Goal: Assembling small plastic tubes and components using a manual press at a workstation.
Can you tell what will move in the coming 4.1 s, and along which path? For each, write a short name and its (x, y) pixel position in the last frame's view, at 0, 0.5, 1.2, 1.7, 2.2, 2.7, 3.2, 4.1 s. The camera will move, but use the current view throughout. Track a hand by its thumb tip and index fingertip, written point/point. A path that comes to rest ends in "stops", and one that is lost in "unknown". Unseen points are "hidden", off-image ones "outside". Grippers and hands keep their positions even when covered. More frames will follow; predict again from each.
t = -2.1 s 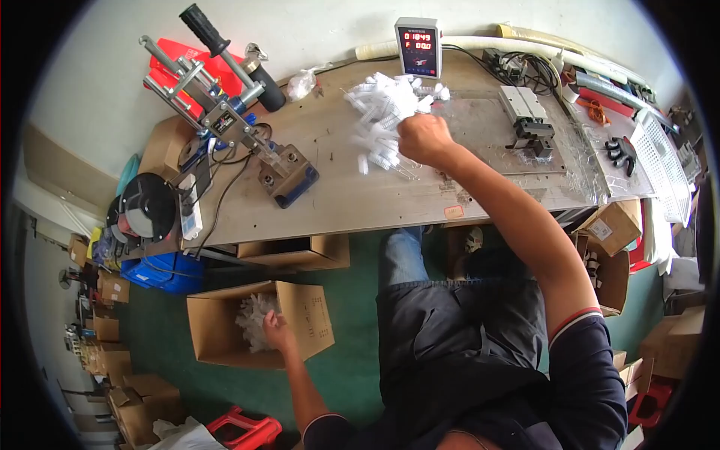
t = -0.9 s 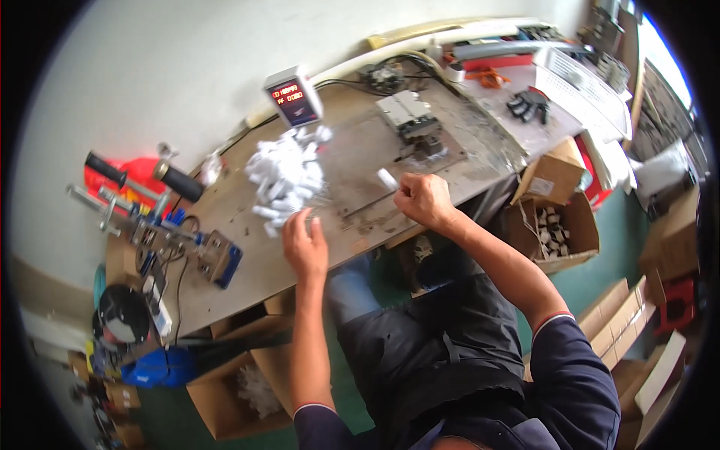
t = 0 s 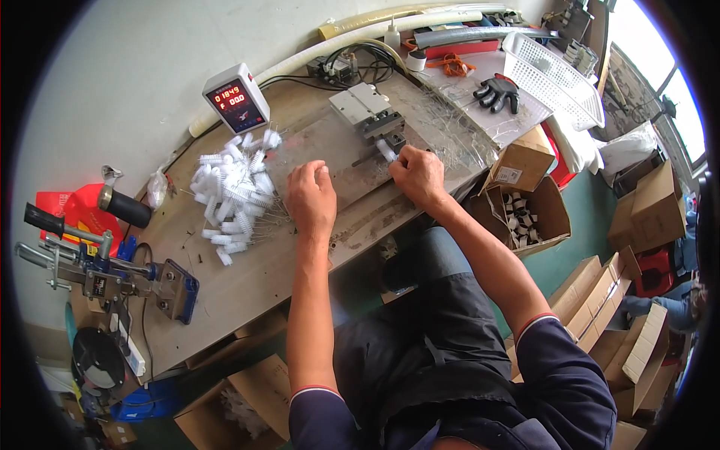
small white wire brush: (385, 150) (392, 144) (379, 148) (377, 156) (386, 153) (364, 162) (279, 189) (279, 182)
left hand: (324, 171)/(321, 165) (329, 169)/(325, 163) (362, 160)/(357, 159) (353, 169)/(351, 165) (362, 171)/(365, 166) (358, 177)/(359, 162) (285, 185)/(266, 176) (270, 185)/(271, 180)
right hand: (395, 165)/(402, 167) (390, 155)/(398, 162) (390, 152)/(396, 159) (391, 155)/(391, 149) (396, 147)/(393, 159) (363, 163)/(363, 178) (281, 159)/(284, 153) (333, 179)/(340, 178)

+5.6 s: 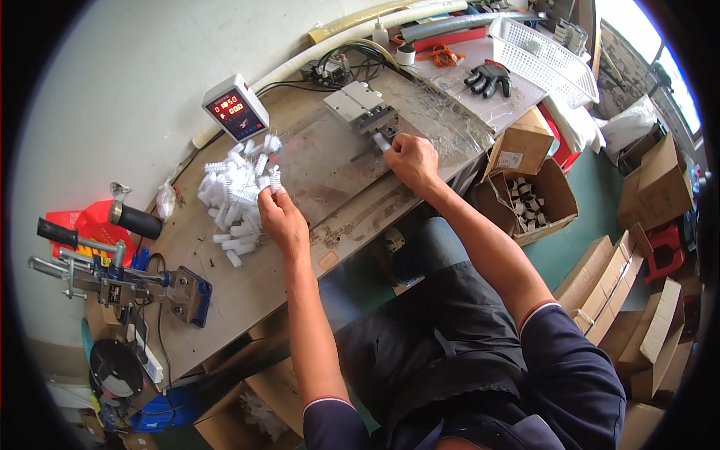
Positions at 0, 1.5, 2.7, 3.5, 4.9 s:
small white wire brush: (274, 179) (323, 154) (363, 149) (358, 170) hidden
small white wire brush: (381, 142) (380, 140) (380, 139) (373, 157) hidden
left hand: (280, 189)/(275, 189) (325, 166)/(318, 168) (354, 158)/(352, 153) (341, 176)/(345, 165) (243, 228)/(249, 220)
right hand: (391, 155)/(393, 155) (390, 150)/(393, 152) (387, 140)/(394, 148) (383, 153)/(378, 148) (261, 194)/(263, 191)

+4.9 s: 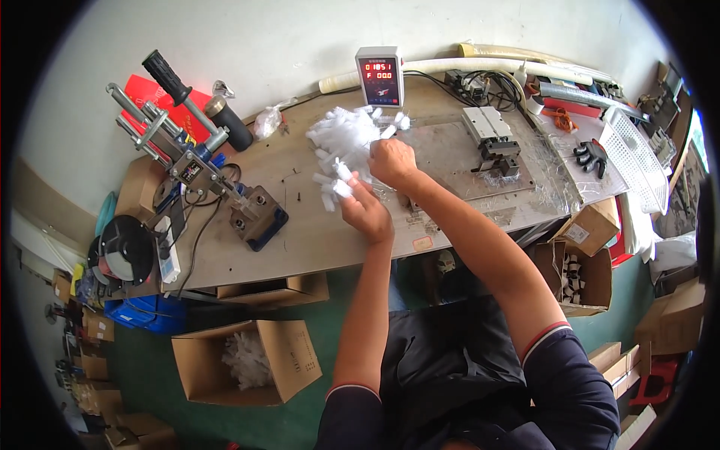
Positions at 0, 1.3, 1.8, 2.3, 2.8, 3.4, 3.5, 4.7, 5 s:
bunch of white wire brushes: (342, 180) (431, 137) (444, 137) (439, 138) (481, 158) (474, 164) (472, 161) (413, 153) (424, 165)
left hand: (351, 180)/(357, 177) (434, 148)/(437, 145) (442, 151)/(443, 143) (437, 151)/(435, 143) (471, 170)/(471, 163) (463, 172)/(462, 168) (459, 172)/(457, 170) (418, 167)/(421, 172) (419, 178)/(418, 176)
right hand: (372, 160)/(374, 159) (498, 185)/(501, 188) (499, 183)/(504, 186) (499, 181)/(503, 185) (501, 175)/(503, 182) (499, 173)/(500, 179) (499, 173)/(501, 179) (478, 173)/(482, 177) (406, 167)/(409, 162)

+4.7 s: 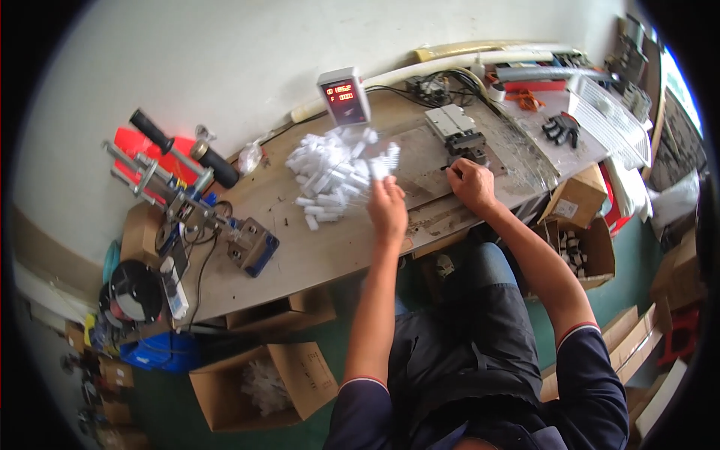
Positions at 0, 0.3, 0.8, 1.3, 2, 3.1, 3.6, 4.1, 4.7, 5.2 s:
small white wire brush: hidden hidden hidden (425, 166) (468, 165) (473, 159) (462, 166) hidden hidden hidden
bunch of white wire brushes: (384, 163) (393, 173) (380, 170) (361, 176) (408, 144) (434, 150) (460, 158) (441, 156) (359, 172) (299, 221)
left hand: (390, 175)/(394, 179) (390, 185)/(390, 183) (379, 183)/(381, 181) (372, 184)/(371, 182) (411, 160)/(410, 159) (430, 166)/(428, 163) (447, 170)/(446, 166) (425, 174)/(426, 172) (356, 180)/(364, 181) (315, 219)/(322, 216)
right hand: (450, 170)/(455, 173) (382, 178)/(384, 172) (364, 171)/(365, 169) (435, 178)/(438, 178) (473, 177)/(477, 178) (474, 170)/(477, 172) (473, 170)/(476, 173) (471, 168)/(475, 172) (398, 165)/(402, 166) (342, 175)/(341, 173)

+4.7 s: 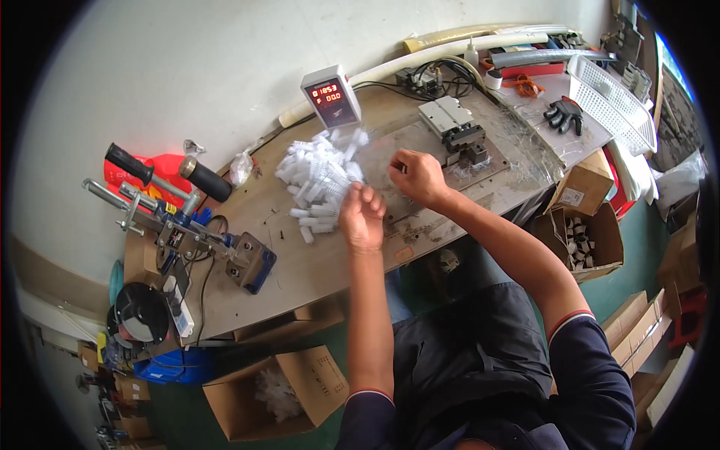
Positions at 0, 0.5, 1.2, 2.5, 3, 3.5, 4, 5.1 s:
bunch of white wire brushes: (352, 178) (294, 233) (321, 204) (404, 143) (406, 145) (451, 151) (451, 157) (397, 157)
left hand: (349, 186)/(358, 187) (310, 230)/(317, 226) (334, 212)/(339, 206) (410, 159)/(409, 157) (410, 167)/(409, 157) (439, 169)/(438, 160) (438, 173)/(436, 163) (403, 178)/(401, 174)
right hand: (393, 167)/(397, 167) (335, 181)/(333, 179) (376, 169)/(382, 169) (473, 173)/(476, 177) (472, 171)/(475, 175) (469, 163)/(474, 170) (468, 162)/(472, 169) (444, 169)/(447, 170)

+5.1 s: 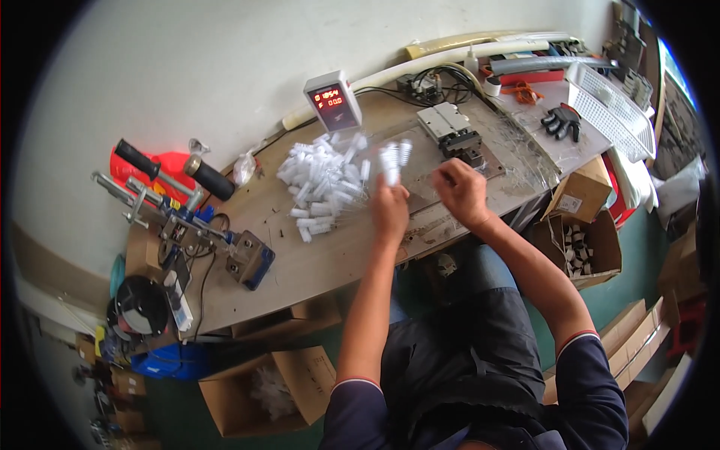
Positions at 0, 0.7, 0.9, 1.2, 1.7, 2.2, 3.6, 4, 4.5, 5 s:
bunch of white wire brushes: (393, 161) (417, 166) (418, 164) (409, 164) (394, 164) (392, 164) (445, 161) (349, 178) (308, 208) (313, 202)
left hand: (398, 182)/(397, 178) (421, 190)/(405, 182) (418, 186)/(407, 178) (399, 189)/(392, 182) (392, 188)/(391, 184) (390, 186)/(390, 182) (430, 177)/(430, 174) (360, 185)/(367, 186) (324, 206)/(334, 201) (329, 203)/(337, 199)
right hand: (437, 173)/(441, 174) (339, 196)/(341, 197) (341, 191)/(343, 190) (371, 165)/(374, 162) (471, 178)/(474, 179) (467, 175)/(473, 176) (465, 169)/(468, 173) (436, 182)/(441, 183) (363, 182)/(370, 183) (364, 178)/(369, 178)

